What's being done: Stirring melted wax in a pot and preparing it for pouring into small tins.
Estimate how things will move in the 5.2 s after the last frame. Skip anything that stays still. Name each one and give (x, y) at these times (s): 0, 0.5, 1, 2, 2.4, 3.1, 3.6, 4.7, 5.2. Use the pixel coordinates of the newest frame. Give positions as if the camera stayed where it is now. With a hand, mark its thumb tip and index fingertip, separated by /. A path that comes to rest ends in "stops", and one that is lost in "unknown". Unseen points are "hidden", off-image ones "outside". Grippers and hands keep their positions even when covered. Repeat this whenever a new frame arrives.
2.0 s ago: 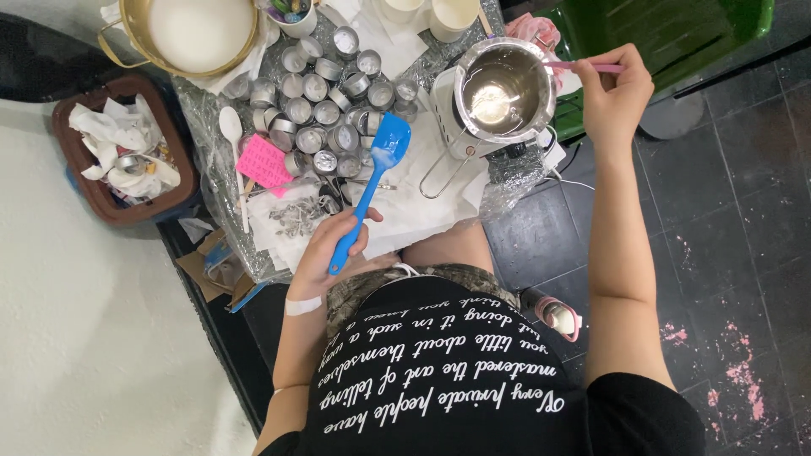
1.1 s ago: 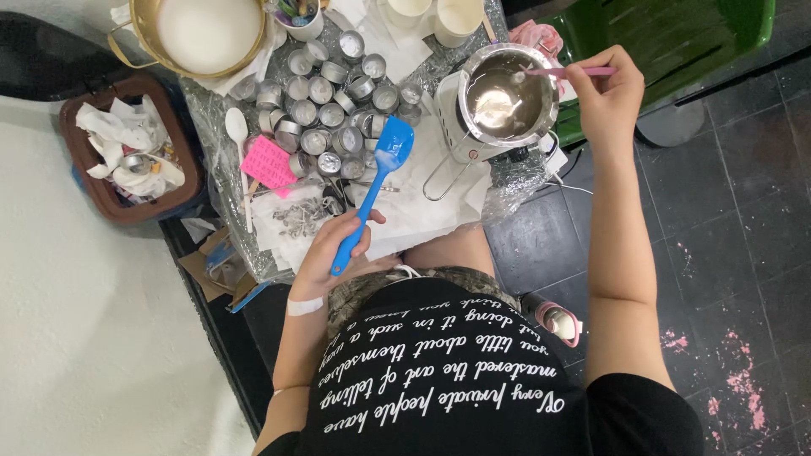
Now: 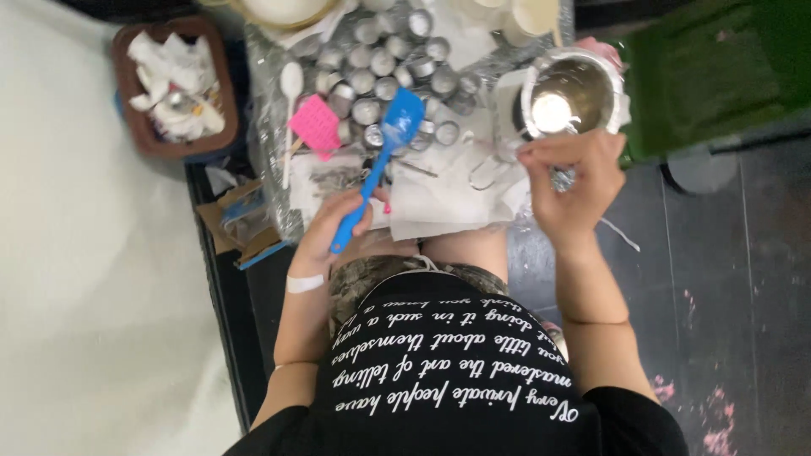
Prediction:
blue silicone spatula: (379, 165) (246, 182) (314, 165) (443, 164) (543, 197) (656, 92) (628, 114) (586, 144) (579, 138)
pink tweezers: (527, 153) (298, 173) (390, 200) (469, 153) stops
steel melting pot with wire handle: (572, 98) (572, 98) (572, 98) (572, 98) (572, 98) (559, 108) stops
left hand: (358, 198)/(383, 200) (250, 215)/(276, 204) (306, 198)/(330, 194) (445, 207)/(452, 205) (526, 221)/(542, 211) (518, 178)/(518, 201) (511, 174)/(507, 197) stops
right hand: (523, 146)/(541, 158) (331, 167)/(334, 168) (408, 198)/(417, 195) (473, 239)/(488, 226) (532, 226)/(543, 226) (671, 86)/(698, 78) (641, 107)/(654, 107) (590, 134)/(589, 153) (578, 134)/(576, 148)

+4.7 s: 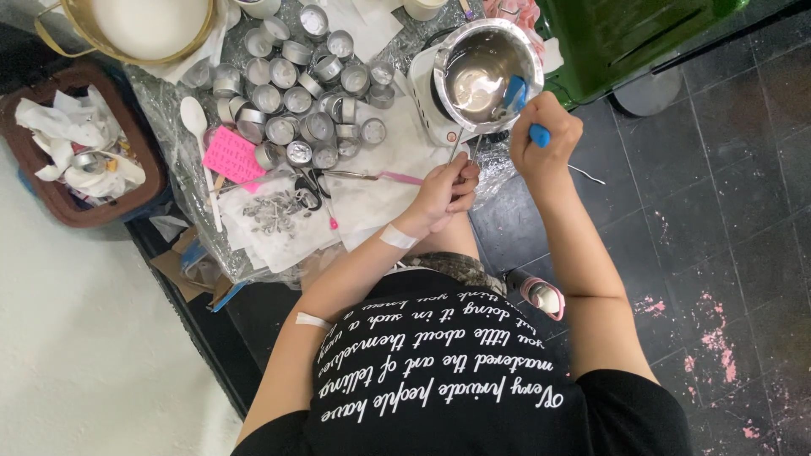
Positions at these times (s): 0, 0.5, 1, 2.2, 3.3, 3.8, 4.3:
blue silicone spatula: (526, 111) (517, 108) (502, 117) (571, 90) (525, 111) (506, 109) (497, 94)
right hand: (528, 101)/(531, 121) (515, 104)/(517, 119) (500, 113)/(504, 123) (621, 63)/(623, 71) (508, 79)/(518, 91) (478, 83)/(499, 94) (476, 60)/(498, 78)

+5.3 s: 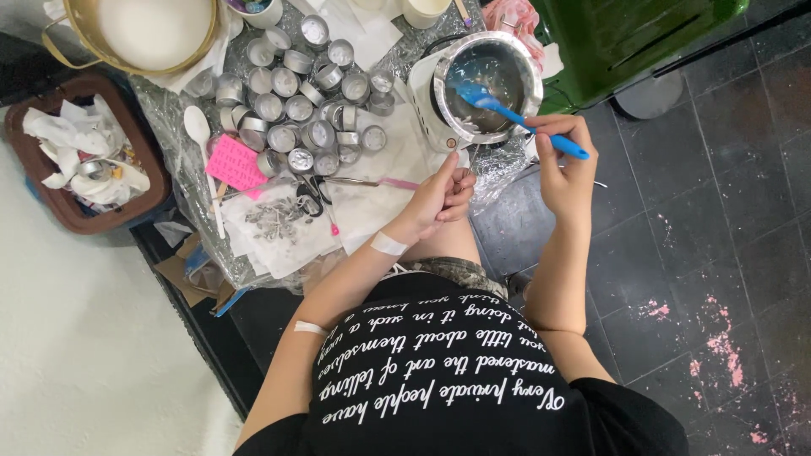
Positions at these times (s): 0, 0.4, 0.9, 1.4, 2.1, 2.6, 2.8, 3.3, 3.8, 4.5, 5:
blue silicone spatula: (520, 119) (557, 125) (512, 127) (528, 108) (479, 135) (519, 104) (537, 105) (518, 119) (543, 121) (561, 111) (548, 110)
steel melting pot with wire handle: (487, 86) (489, 87) (487, 88) (485, 87) (486, 88) (485, 88) (487, 87) (487, 87) (489, 89) (490, 87) (498, 102)
left hand: (452, 152)/(458, 188) (453, 153)/(459, 190) (452, 152)/(458, 190) (450, 151)/(456, 188) (453, 152)/(465, 190) (454, 151)/(461, 189) (454, 151)/(461, 188) (453, 152)/(459, 188) (452, 152)/(459, 189) (431, 144)/(462, 169) (443, 155)/(442, 150)
right hand: (539, 131)/(543, 133) (594, 108)/(588, 114) (515, 94)/(517, 121) (569, 77)/(562, 99) (447, 131)/(484, 142) (543, 68)/(541, 88) (570, 76)/(564, 93) (534, 132)/(537, 129) (560, 128)/(558, 126) (630, 124)/(605, 125) (598, 125)/(587, 125)

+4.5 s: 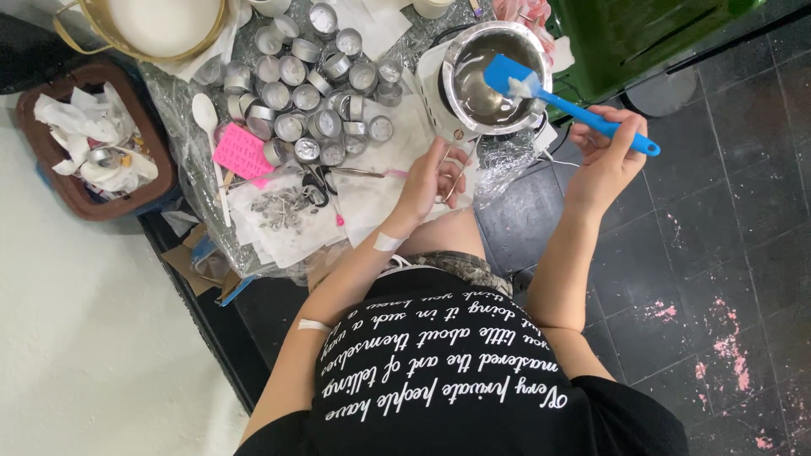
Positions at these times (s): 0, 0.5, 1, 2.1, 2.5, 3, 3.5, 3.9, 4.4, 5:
blue silicone spatula: (568, 106) (555, 106) (534, 131) (496, 140) (489, 134) (479, 132) (488, 127) stops
pink tweezers: (384, 174) (384, 174) (384, 174) (384, 174) (461, 167) (592, 156) (539, 126) (532, 131) (536, 136) (534, 140)
steel melting pot with wire handle: (497, 79) (504, 94) stops
left hand: (436, 137)/(466, 164) (448, 149)/(447, 144) (443, 148)/(433, 133) (499, 167)/(490, 165) (487, 168)/(483, 162) (477, 174)/(469, 162) (485, 178)/(477, 160) stops
right hand: (638, 121)/(612, 122) (605, 121)/(593, 122) (573, 149)/(570, 155) (424, 206)/(431, 186) (446, 207)/(451, 188) (570, 163)/(580, 158) (522, 130)/(536, 137) (513, 134)/(528, 142) stops

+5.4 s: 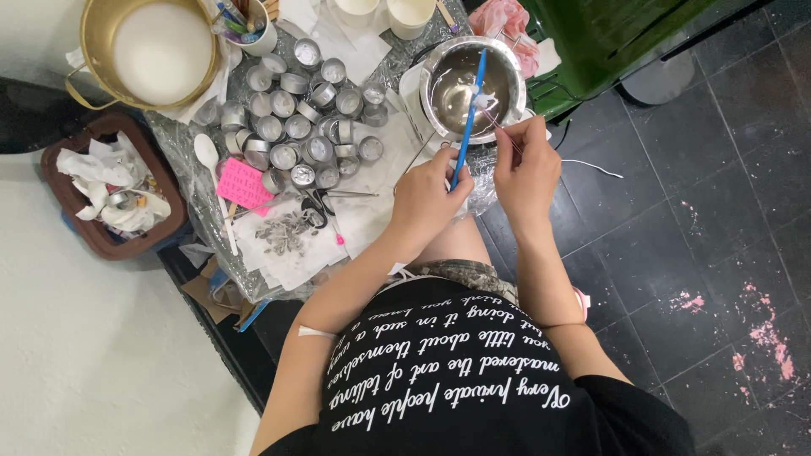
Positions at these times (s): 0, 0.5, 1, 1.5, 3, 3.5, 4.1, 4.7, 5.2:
pink tweezers: (495, 123) (495, 124) (496, 123) (498, 123) (516, 109) (518, 120) (516, 117) (512, 122) (497, 120)
left hand: (468, 172)/(459, 162) (468, 171)/(461, 162) (468, 173)/(462, 160) (468, 170)/(462, 160) (459, 159)/(468, 152) (442, 149)/(469, 156) (446, 152)/(470, 161) (448, 156)/(467, 167) (449, 160)/(465, 167)
right hand: (499, 130)/(511, 137) (501, 129)/(512, 138) (504, 129)/(515, 138) (507, 128)/(517, 136) (517, 121)/(533, 120) (512, 122)/(526, 118) (518, 120)/(527, 119) (509, 122)/(519, 120) (499, 124)/(511, 133)

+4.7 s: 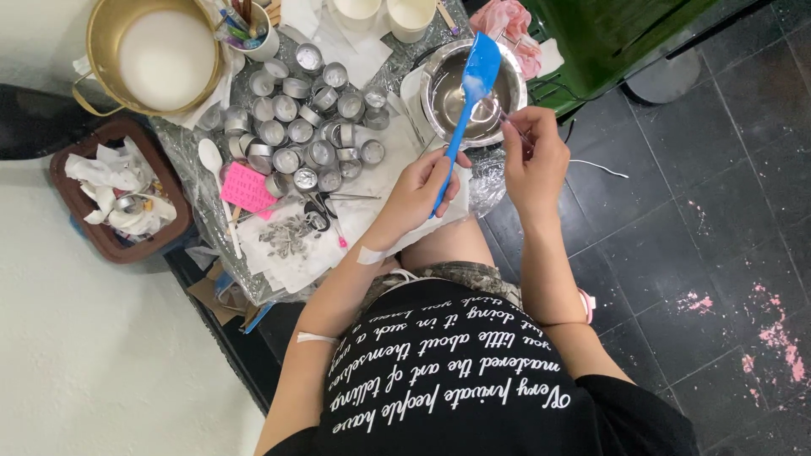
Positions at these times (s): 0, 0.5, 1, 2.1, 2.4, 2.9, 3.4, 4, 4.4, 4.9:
blue silicone spatula: (461, 123) (457, 122) (460, 122) (458, 121) (461, 117) (463, 117) (463, 119) (454, 111) (449, 110) (451, 118)
pink tweezers: (511, 122) (495, 119) (493, 115) (506, 106) (492, 115) (495, 112) (488, 114) (504, 107) (516, 103) (520, 108)
right hand: (508, 122)/(517, 119) (498, 124)/(510, 133) (499, 121)/(512, 132) (516, 117)/(523, 120) (502, 122)/(504, 124) (504, 122)/(507, 124) (496, 119)/(497, 122) (516, 116)/(517, 121) (526, 110)/(532, 115) (525, 112)/(539, 109)

